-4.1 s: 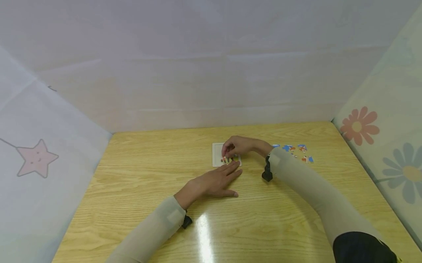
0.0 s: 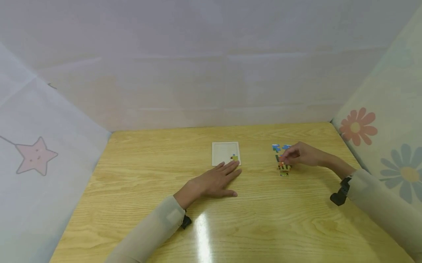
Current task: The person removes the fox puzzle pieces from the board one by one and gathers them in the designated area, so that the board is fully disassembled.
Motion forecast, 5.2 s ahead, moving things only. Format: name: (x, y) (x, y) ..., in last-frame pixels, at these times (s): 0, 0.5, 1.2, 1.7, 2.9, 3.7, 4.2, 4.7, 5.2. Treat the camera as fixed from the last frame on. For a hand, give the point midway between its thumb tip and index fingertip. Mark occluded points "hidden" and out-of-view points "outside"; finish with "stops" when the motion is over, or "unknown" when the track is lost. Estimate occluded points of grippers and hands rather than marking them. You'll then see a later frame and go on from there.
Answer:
green puzzle piece with dark fox legs: (284, 167) (292, 171) (297, 171) (297, 172) (297, 171) hidden hidden hidden hidden
right hand: (275, 162) (283, 166) (287, 167) (287, 167) (254, 154) (230, 152) (228, 155) stops

